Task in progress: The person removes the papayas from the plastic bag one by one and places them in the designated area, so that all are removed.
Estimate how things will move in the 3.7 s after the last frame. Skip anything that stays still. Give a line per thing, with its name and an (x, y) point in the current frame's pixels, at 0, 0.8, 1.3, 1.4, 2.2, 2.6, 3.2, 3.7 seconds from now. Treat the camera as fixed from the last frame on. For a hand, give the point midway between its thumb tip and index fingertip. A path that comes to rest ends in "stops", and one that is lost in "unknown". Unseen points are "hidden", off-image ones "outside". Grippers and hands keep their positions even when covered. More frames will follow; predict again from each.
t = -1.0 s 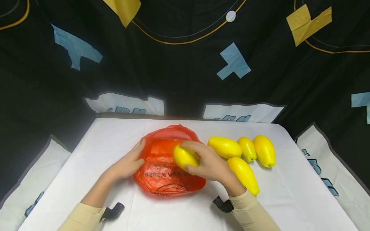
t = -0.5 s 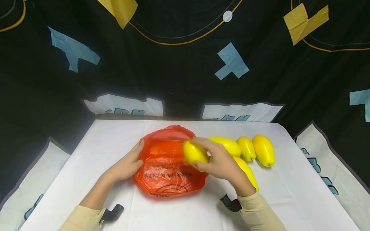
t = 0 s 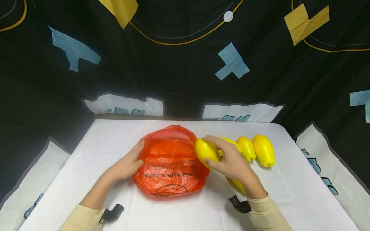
small yellow papaya: (207, 152) (222, 151) (234, 151) (237, 151) (251, 158) (256, 161) (258, 169) (259, 173)
right hand: (199, 149) (215, 147) (228, 146) (230, 146) (244, 152) (249, 155) (251, 162) (250, 165)

